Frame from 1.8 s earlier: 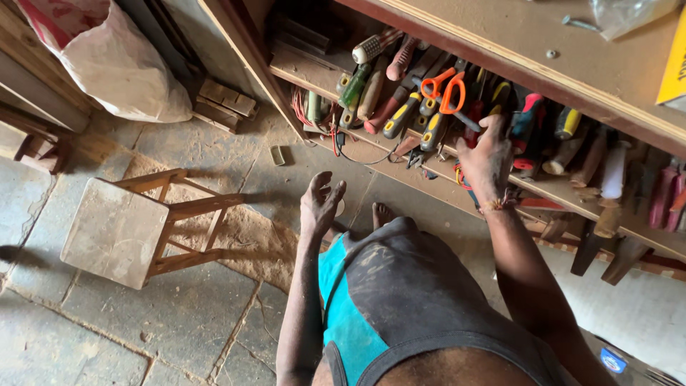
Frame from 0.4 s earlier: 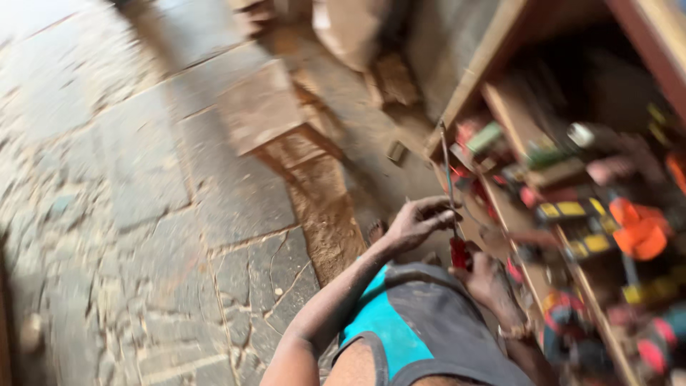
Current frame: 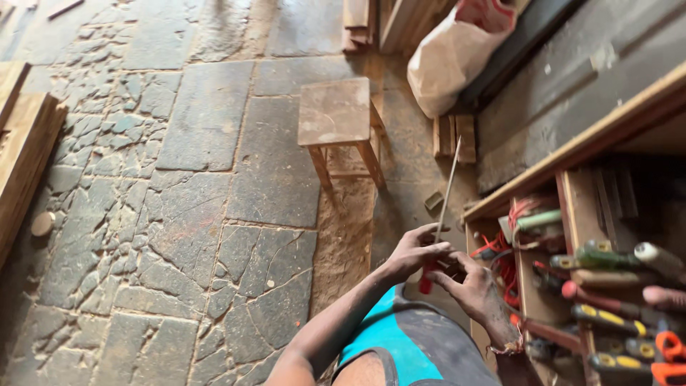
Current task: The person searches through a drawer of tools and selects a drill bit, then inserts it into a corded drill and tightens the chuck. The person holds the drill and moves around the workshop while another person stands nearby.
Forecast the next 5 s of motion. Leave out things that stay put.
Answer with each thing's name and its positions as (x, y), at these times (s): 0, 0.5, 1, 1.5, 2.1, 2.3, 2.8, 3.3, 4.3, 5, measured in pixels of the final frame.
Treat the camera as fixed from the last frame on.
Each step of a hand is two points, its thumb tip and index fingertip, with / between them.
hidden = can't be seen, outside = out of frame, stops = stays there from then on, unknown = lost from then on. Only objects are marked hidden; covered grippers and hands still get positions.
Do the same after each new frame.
long red-handled screwdriver: (441, 223) (416, 213) (448, 236) (509, 336) (562, 385) outside hidden hidden hidden outside
left hand: (445, 245)/(449, 228) (419, 232)/(425, 221) (442, 261)/(447, 243) (480, 347)/(487, 328) outside/(562, 379) outside/(557, 382) (578, 364)/(596, 348) (626, 355)/(638, 334) (636, 357)/(651, 337) (524, 320)/(524, 299)
right hand: (434, 276)/(445, 262) (434, 226)/(437, 215) (455, 221)/(454, 211) (566, 337)/(579, 337) outside outside outside outside outside outside

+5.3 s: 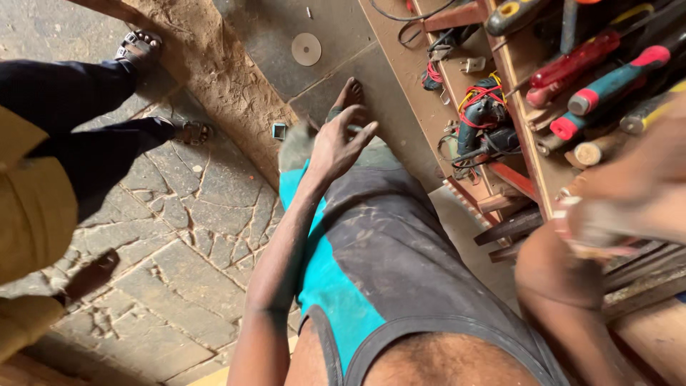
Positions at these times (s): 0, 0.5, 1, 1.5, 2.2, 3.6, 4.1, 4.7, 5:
power drill wrapped in green cord: hidden hidden hidden outside outside outside (396, 76) (349, 88) (356, 85)
left hand: (374, 125)/(365, 112) (285, 152)/(280, 146) (305, 176)/(311, 182) (315, 201)/(321, 205) (327, 210)/(328, 215) (353, 119)/(355, 119) (382, 59)/(388, 44) (336, 96)/(317, 52) (346, 101)/(325, 52)
right hand: (596, 113)/(634, 99) (428, 129)/(435, 121) outside outside outside (476, 28)/(484, 4) (461, 112)/(462, 90) (401, 78)/(384, 71) (408, 79)/(386, 68)

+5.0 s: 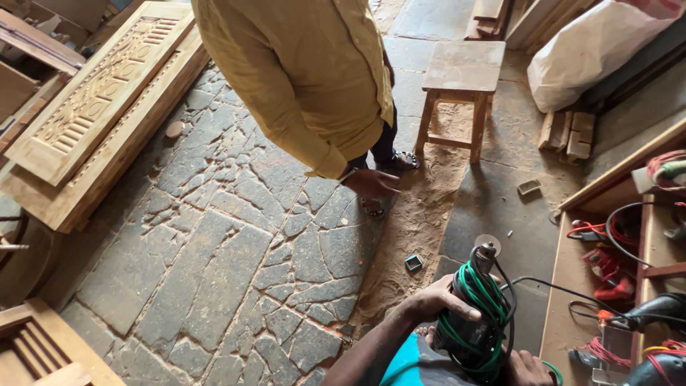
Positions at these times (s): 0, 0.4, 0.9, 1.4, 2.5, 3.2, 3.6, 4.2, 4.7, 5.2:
power drill wrapped in green cord: (477, 316) (478, 314) (484, 320) (471, 321) (473, 318) (446, 344) (439, 385) outside outside outside
left hand: (474, 319)/(491, 285) (477, 319)/(488, 298) (476, 323)/(490, 299) (463, 322)/(476, 298) (479, 346)/(488, 284) (462, 350)/(456, 287) (458, 360)/(466, 354) outside outside outside
right hand: (505, 359)/(501, 334) (506, 357)/(514, 329) (560, 282)/(552, 270) (521, 297)/(507, 287) (508, 297)/(501, 293) (461, 304)/(462, 305) outside/(460, 372) outside outside outside

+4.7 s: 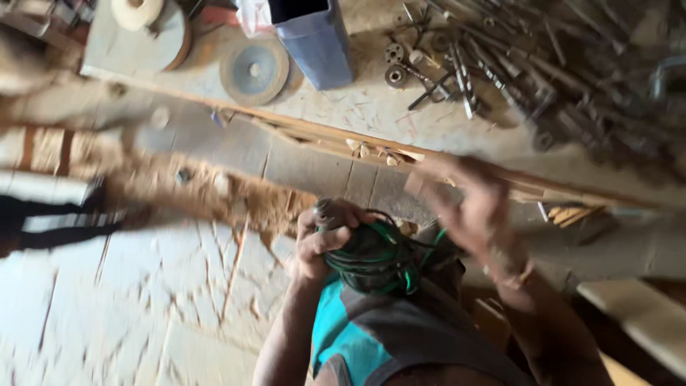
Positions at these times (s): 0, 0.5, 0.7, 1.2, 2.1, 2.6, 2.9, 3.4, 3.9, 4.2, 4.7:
power drill wrapped in green cord: (367, 255) (357, 263) (357, 264) (346, 266) (332, 255) (337, 250) (337, 249) (360, 243) (373, 248) (374, 249) (367, 249)
metal twist drill bit: hidden hidden (398, 191) (412, 200) (283, 252) (279, 203) (270, 198) (332, 170) (382, 151) (395, 142) (403, 119)
left hand: (337, 239)/(348, 226) (354, 274)/(362, 250) (359, 269)/(375, 244) (338, 245)/(357, 221) (325, 238)/(343, 208) (330, 229)/(346, 205) (336, 235)/(349, 208) (365, 222)/(362, 201) (386, 217)/(376, 195) (374, 216)/(387, 200) (367, 216)/(377, 186)
right hand: (416, 181)/(423, 165) (372, 135)/(380, 131) (373, 150)/(378, 143) (428, 219)/(405, 211) (290, 256)/(266, 255) (296, 214)/(250, 180) (289, 215)/(243, 132) (342, 169)/(328, 126) (388, 154)/(386, 118) (405, 148)/(399, 115) (409, 124)/(403, 99)

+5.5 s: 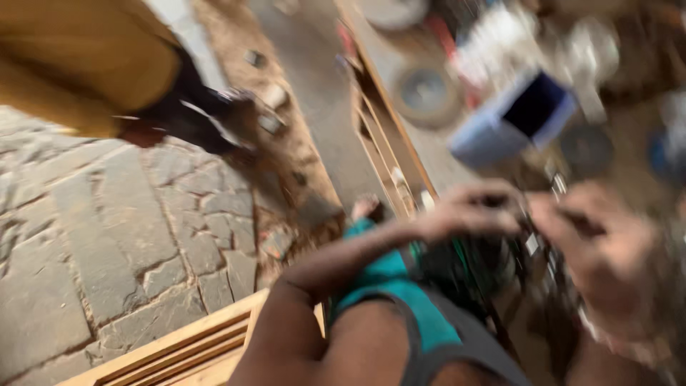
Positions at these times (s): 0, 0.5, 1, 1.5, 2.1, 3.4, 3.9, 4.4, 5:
power drill wrapped in green cord: (466, 263) (467, 259) (467, 258) (458, 264) (440, 264) (434, 250) (442, 244) (448, 242) (448, 244)
left hand: (516, 227)/(527, 211) (500, 232)/(501, 210) (494, 230)/(503, 211) (460, 227)/(470, 217) (479, 238)/(484, 229) (465, 232)/(459, 205) (470, 227)/(463, 203) (480, 227)/(465, 198) (486, 228)/(465, 204)
right hand: (540, 212)/(543, 208) (504, 213)/(520, 200) (504, 217)/(518, 208) (504, 230)/(506, 217) (495, 219)/(499, 211) (463, 205)/(477, 191) (461, 208)/(478, 193) (501, 185)/(493, 175) (507, 178)/(518, 159)

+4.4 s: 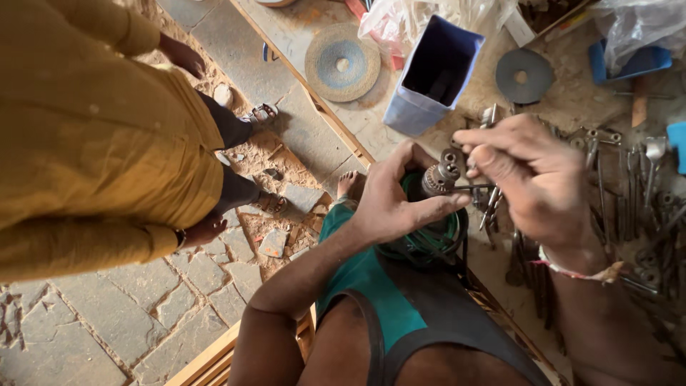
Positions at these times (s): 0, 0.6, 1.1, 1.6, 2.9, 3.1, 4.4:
metal twist drill bit: (477, 159) (477, 150) (466, 156) (459, 160) (474, 152) (476, 151) (475, 142)
left hand: (458, 203)/(437, 169) (464, 204)/(438, 175) (459, 205)/(439, 171) (447, 204)/(449, 169) (455, 204)/(444, 170) (443, 195)/(450, 178) (461, 201)/(443, 165)
right hand: (477, 154)/(467, 143) (485, 150)/(497, 126) (472, 157)/(480, 138) (467, 160)/(472, 143) (467, 161)/(466, 155) (469, 161)/(474, 153) (443, 183)/(464, 166)

